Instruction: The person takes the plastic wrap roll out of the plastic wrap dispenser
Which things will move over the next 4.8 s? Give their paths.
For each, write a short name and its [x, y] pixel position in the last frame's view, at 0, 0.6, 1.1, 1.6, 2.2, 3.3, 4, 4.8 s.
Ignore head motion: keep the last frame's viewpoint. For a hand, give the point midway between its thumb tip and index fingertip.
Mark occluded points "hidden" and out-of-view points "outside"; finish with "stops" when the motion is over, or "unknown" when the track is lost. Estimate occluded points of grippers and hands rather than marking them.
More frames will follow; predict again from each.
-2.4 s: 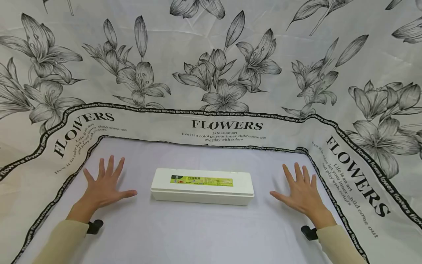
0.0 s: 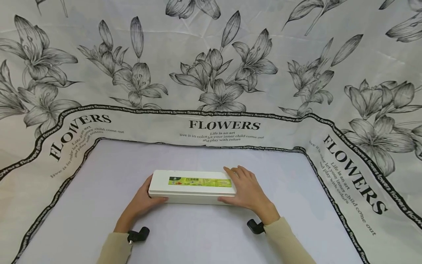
white dispenser lid with green label: [200, 183] [201, 183] [200, 183] [200, 182] [200, 181] [211, 172] [222, 168] [234, 167]
right hand: [228, 182] [230, 185] [230, 184] [230, 184] [230, 184] [241, 178] [249, 176] [262, 176]

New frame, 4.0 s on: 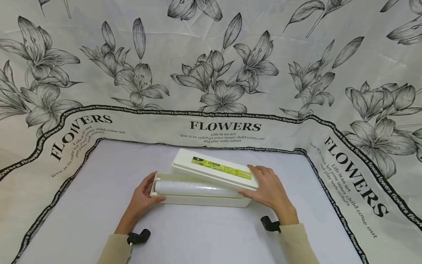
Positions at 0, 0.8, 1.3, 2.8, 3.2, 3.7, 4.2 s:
white dispenser lid with green label: [222, 169] [234, 168] [240, 168] [253, 173] [256, 174] [260, 176] [266, 178]
right hand: [249, 177] [262, 178] [267, 178] [280, 184] [281, 186] [285, 189] [291, 190]

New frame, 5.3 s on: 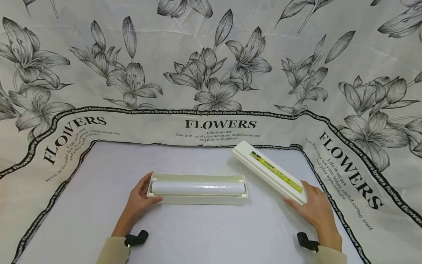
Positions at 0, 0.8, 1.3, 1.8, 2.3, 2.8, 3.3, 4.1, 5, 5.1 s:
white dispenser lid with green label: [275, 175] [280, 176] [282, 177] [283, 178] [286, 179] [287, 180] [289, 181] [292, 183] stops
right hand: [298, 189] [304, 190] [305, 192] [307, 193] [309, 194] [311, 195] [312, 196] [315, 197] stops

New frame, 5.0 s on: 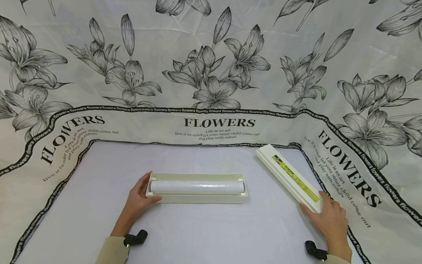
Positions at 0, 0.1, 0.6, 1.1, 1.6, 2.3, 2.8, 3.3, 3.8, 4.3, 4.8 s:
right hand: [317, 197] [317, 196] [319, 196] [318, 195] [318, 194] [316, 193] [316, 193] [316, 192] [313, 188] [304, 182] [288, 178]

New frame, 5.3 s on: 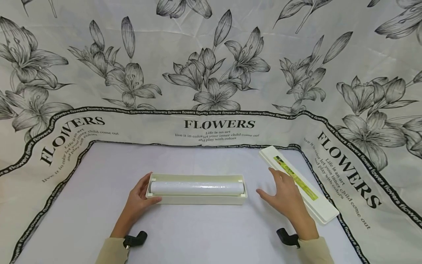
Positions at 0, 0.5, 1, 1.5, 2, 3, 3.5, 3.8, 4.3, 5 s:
right hand: [270, 179] [253, 182] [239, 183] [235, 186] [234, 187] [234, 186] [233, 187] stops

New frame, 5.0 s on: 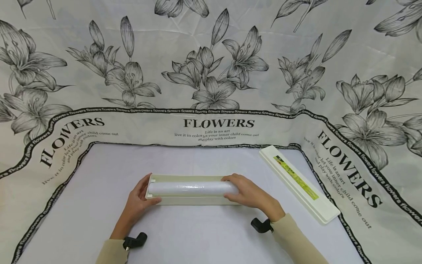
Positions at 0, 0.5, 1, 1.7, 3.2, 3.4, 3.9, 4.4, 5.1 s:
plastic wrap roll: [196, 188] [198, 189] [198, 187] [203, 182] [218, 176] [221, 175] [224, 174] [228, 173] [236, 173]
right hand: [229, 188] [231, 187] [231, 186] [235, 184] [248, 183] [251, 183] [254, 184] [259, 183] [266, 184]

